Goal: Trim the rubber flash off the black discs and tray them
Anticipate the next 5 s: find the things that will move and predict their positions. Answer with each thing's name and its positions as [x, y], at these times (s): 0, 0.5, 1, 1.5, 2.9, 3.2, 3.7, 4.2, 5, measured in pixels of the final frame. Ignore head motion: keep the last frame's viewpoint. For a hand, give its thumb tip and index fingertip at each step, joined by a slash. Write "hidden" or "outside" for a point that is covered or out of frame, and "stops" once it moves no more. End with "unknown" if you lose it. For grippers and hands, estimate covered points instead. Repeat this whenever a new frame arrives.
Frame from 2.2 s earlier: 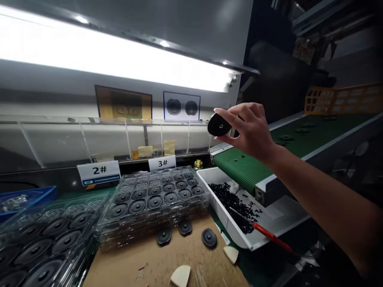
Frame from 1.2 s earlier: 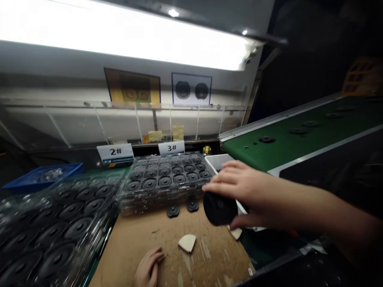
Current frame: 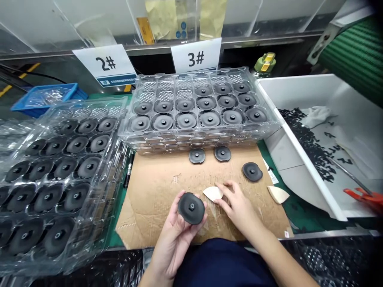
black rubber disc: [191, 208] [196, 196] [199, 221] [202, 240] [211, 243] [203, 247] [206, 238] [203, 241] [197, 221]
cream wedge-shaped sponge: [212, 194] [185, 205] [219, 222] [184, 224] [201, 240] [208, 231] [217, 220] [186, 233] [204, 247]
left hand: [183, 213]/[184, 193] [189, 208]/[187, 187] [196, 229]/[198, 196] [197, 227]/[195, 198] [214, 246]/[215, 217] [207, 252]/[207, 214] [206, 233]/[207, 208] [203, 230]/[208, 213] [200, 224]/[196, 200]
right hand: [218, 200]/[215, 185] [207, 212]/[193, 194] [227, 232]/[207, 217] [213, 224]/[192, 217] [229, 232]/[204, 230] [223, 214]/[210, 204] [223, 229]/[200, 221] [217, 230]/[193, 229] [214, 252]/[192, 233]

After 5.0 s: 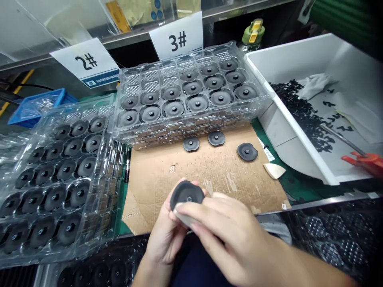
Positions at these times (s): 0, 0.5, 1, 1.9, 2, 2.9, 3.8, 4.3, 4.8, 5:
black rubber disc: [187, 200] [191, 205] [190, 207] [192, 212] [189, 202] [192, 201] [189, 204] [187, 206] [189, 210] [190, 212]
cream wedge-shaped sponge: [185, 217] [206, 204] [171, 192] [192, 193] [155, 222] [184, 217] [161, 240] [207, 190] [166, 234] [206, 173]
left hand: [189, 202]/[188, 182] [191, 209]/[187, 183] [191, 208]/[190, 184] [176, 216]/[192, 198] [176, 209]/[187, 197] [181, 211]/[186, 185] unknown
right hand: [197, 222]/[176, 207] [224, 216]/[201, 205] [200, 194]/[179, 195] [202, 201]/[180, 198] [193, 215]/[169, 213] [201, 230]/[178, 215] [185, 226]/[165, 224] [215, 190]/[202, 187] [187, 225]/[170, 225] [219, 177]/[198, 177]

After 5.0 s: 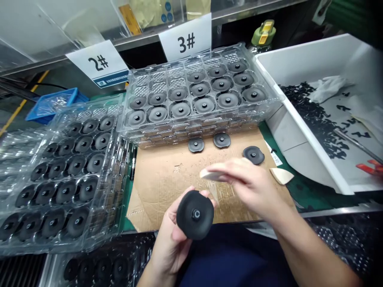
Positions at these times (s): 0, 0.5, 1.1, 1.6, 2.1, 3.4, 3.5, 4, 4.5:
black rubber disc: [195, 214] [199, 206] [186, 206] [183, 211] [185, 210] [192, 193] [181, 198] [198, 206] [193, 209]
cream wedge-shaped sponge: [212, 175] [224, 184] [203, 216] [216, 195] [218, 193] [179, 205] [186, 222] [200, 192] [219, 184]
left hand: [186, 226]/[194, 192] [188, 216]/[195, 186] [176, 212]/[183, 182] [159, 218]/[181, 190] [162, 218]/[184, 189] [183, 202]/[182, 178] [182, 203]/[180, 179] [182, 212]/[191, 183] [168, 207]/[196, 189]
right hand: [225, 180]/[204, 180] [227, 192]/[215, 175] [215, 224]/[191, 216] [221, 195]/[212, 186] [224, 192]/[215, 183] [197, 221]/[179, 201] [190, 223]/[171, 209] [228, 197]/[206, 192] [233, 195]/[222, 187]

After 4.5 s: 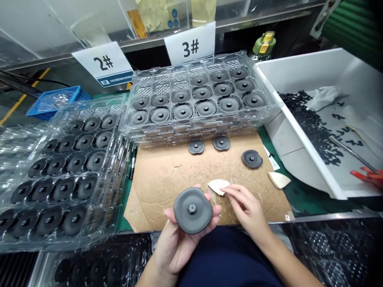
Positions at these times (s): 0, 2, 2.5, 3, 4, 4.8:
black rubber disc: [193, 210] outside outside hidden hidden hidden
black rubber disc: hidden hidden hidden hidden outside [195, 207]
left hand: [169, 206]/[197, 190] outside outside [144, 258]/[148, 253] [187, 192]/[193, 191] [196, 219]/[194, 193]

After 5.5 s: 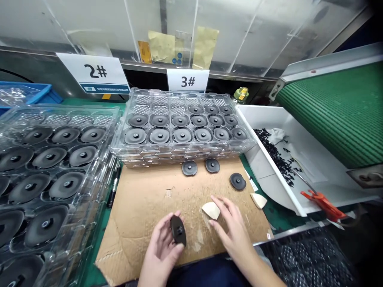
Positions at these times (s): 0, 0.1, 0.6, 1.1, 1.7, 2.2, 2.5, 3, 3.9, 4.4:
cream wedge-shaped sponge: [211, 210] [212, 208] [207, 219] [201, 203] [228, 237] [188, 266] [211, 215] [214, 199] [210, 249] [227, 229]
black rubber disc: [178, 231] [175, 227] [197, 223] [211, 230] [217, 242] [217, 272] [209, 252] [202, 231] [215, 231] [214, 230]
left hand: [180, 240]/[173, 216] [169, 233]/[169, 212] [194, 232]/[188, 205] [215, 227]/[209, 210] [219, 259]/[208, 215] [218, 263]/[214, 230] [199, 268]/[198, 221] [188, 238]/[192, 209] [224, 240]/[207, 207] [213, 241]/[205, 206]
right hand: [211, 223]/[208, 203] [216, 217]/[209, 203] [213, 222]/[206, 216] [230, 225]/[213, 209] [243, 247]/[227, 238] [230, 253]/[210, 251] [219, 212]/[211, 201] [218, 207]/[212, 196] [235, 257]/[221, 241] [238, 235]/[224, 222]

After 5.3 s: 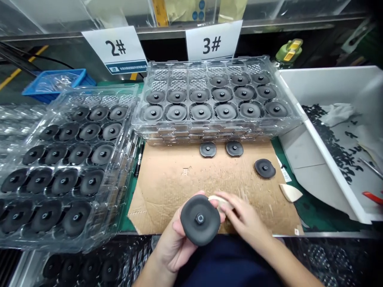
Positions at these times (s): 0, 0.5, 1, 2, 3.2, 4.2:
cream wedge-shaped sponge: [218, 200] [206, 207] [213, 226] [238, 207] [232, 233] [219, 233]
black rubber disc: [200, 219] [210, 223] hidden hidden [224, 216] [224, 219]
left hand: [183, 224]/[203, 195] [203, 220]/[215, 206] unknown
right hand: [226, 203]/[216, 192] [223, 217]/[199, 213] [240, 225]/[213, 217] [259, 237]/[238, 211] [273, 265]/[238, 251] [246, 267]/[222, 236]

